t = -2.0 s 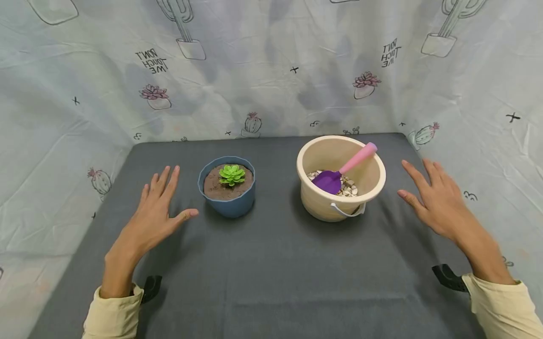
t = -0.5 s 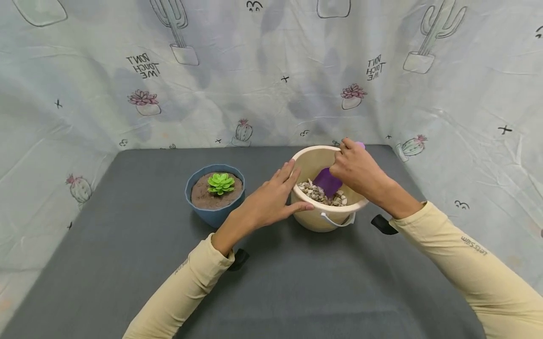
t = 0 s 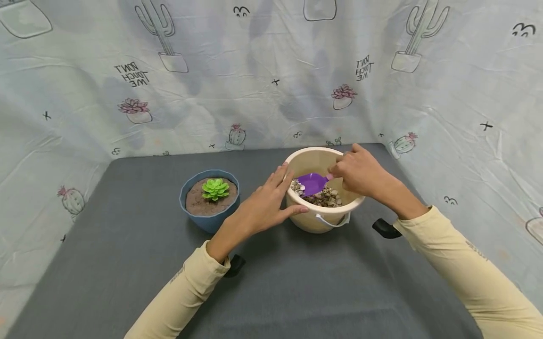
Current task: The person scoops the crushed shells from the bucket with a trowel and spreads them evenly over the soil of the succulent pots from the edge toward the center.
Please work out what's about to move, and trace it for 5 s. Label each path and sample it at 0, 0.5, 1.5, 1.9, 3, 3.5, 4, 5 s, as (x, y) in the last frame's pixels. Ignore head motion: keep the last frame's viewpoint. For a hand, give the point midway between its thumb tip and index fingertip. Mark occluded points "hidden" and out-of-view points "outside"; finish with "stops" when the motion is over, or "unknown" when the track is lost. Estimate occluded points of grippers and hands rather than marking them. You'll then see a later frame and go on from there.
purple trowel with pink handle: (322, 180) (331, 173) (284, 172) (224, 178) (227, 160) (340, 163) (330, 174) (331, 179)
left hand: (298, 190) (298, 188) (203, 182) (187, 194) (189, 194) (266, 182) (294, 186) (296, 186)
right hand: (333, 177) (345, 170) (295, 171) (234, 177) (248, 151) (356, 161) (337, 168) (344, 179)

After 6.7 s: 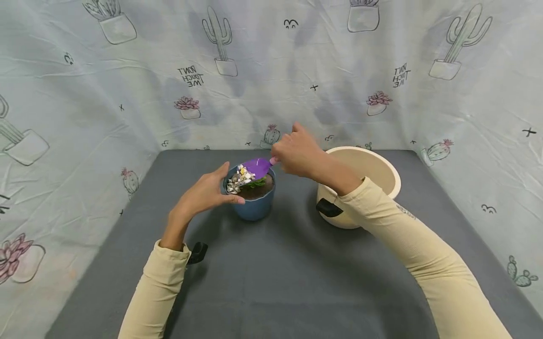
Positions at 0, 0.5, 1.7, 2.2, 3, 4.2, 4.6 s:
purple trowel with pink handle: (266, 165) (256, 158) (383, 158) (367, 170) (359, 183) (342, 160) (285, 166)
left hand: (233, 181) (234, 184) (308, 176) (334, 179) (334, 179) (296, 174) (238, 176)
right hand: (274, 162) (264, 151) (399, 154) (372, 163) (368, 179) (360, 154) (293, 161)

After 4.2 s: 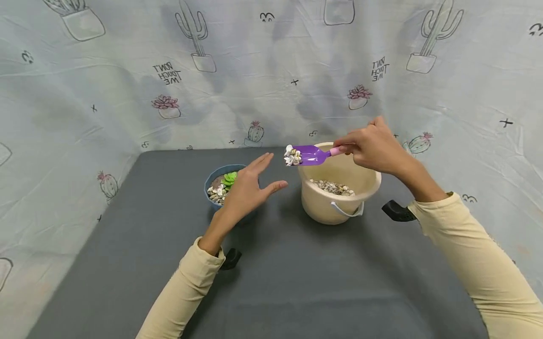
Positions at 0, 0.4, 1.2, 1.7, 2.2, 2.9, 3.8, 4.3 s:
purple trowel with pink handle: (322, 154) (265, 162) (234, 161) (257, 149) (349, 147) (345, 170) (343, 182) (344, 174)
blue pot with green succulent: (227, 191) (227, 191) (227, 191) (235, 193) (241, 195) (238, 199) stops
left hand: (276, 170) (218, 174) (215, 182) (224, 185) (241, 179) (315, 181) stops
right hand: (340, 147) (273, 157) (243, 155) (272, 145) (359, 148) (348, 161) (353, 177) (352, 167)

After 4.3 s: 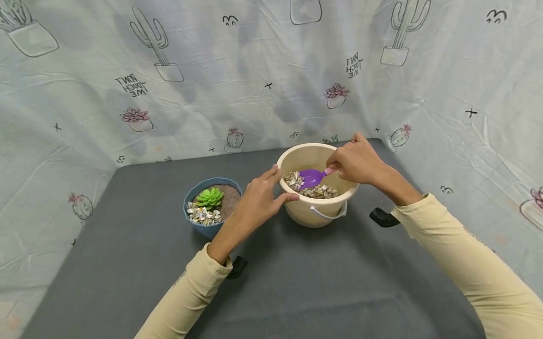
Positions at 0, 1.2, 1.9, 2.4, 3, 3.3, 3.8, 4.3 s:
purple trowel with pink handle: (320, 176) (287, 167) (213, 182) (208, 179) (220, 168) (242, 159) (318, 155) (323, 170)
left hand: (288, 182) (219, 184) (190, 202) (191, 202) (192, 201) (196, 203) (213, 204) (277, 187)
right hand: (327, 169) (301, 158) (223, 177) (212, 171) (230, 162) (257, 155) (330, 153) (329, 159)

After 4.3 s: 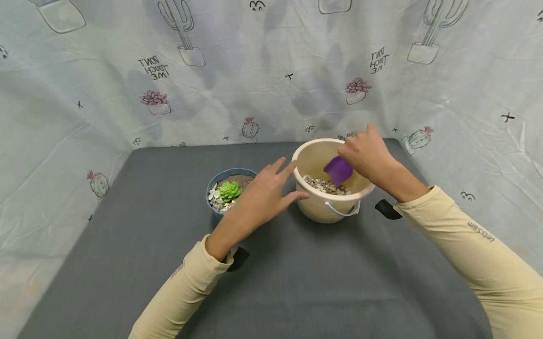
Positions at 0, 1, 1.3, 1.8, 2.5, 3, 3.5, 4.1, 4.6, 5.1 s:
purple trowel with pink handle: (344, 165) (334, 176) (340, 168) (360, 162) (282, 162) (243, 172) (247, 170) (252, 171) (260, 169) (310, 148)
left hand: (299, 179) (311, 185) (311, 184) (308, 184) (225, 182) (219, 189) (219, 190) (219, 190) (221, 192) (241, 185)
right hand: (350, 155) (344, 171) (356, 161) (374, 155) (294, 154) (255, 161) (255, 164) (262, 160) (277, 154) (325, 146)

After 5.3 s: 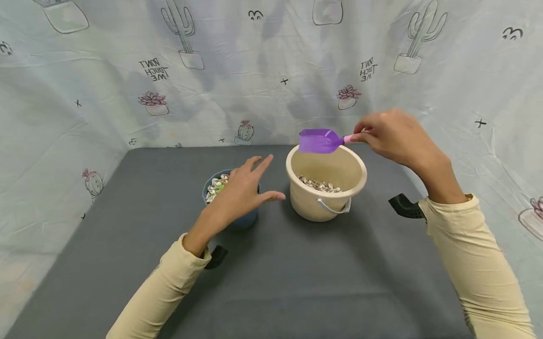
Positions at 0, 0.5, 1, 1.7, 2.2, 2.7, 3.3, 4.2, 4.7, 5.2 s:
purple trowel with pink handle: (335, 141) (328, 165) (325, 174) (338, 164) (333, 159) (279, 163) (258, 159) (318, 143) (337, 165) (329, 169)
left hand: (275, 176) (303, 186) (305, 181) (303, 179) (283, 175) (222, 187) (222, 194) (234, 189) (305, 183) (306, 187)
right hand: (347, 144) (333, 157) (336, 166) (353, 157) (349, 151) (290, 155) (264, 157) (330, 139) (345, 157) (333, 164)

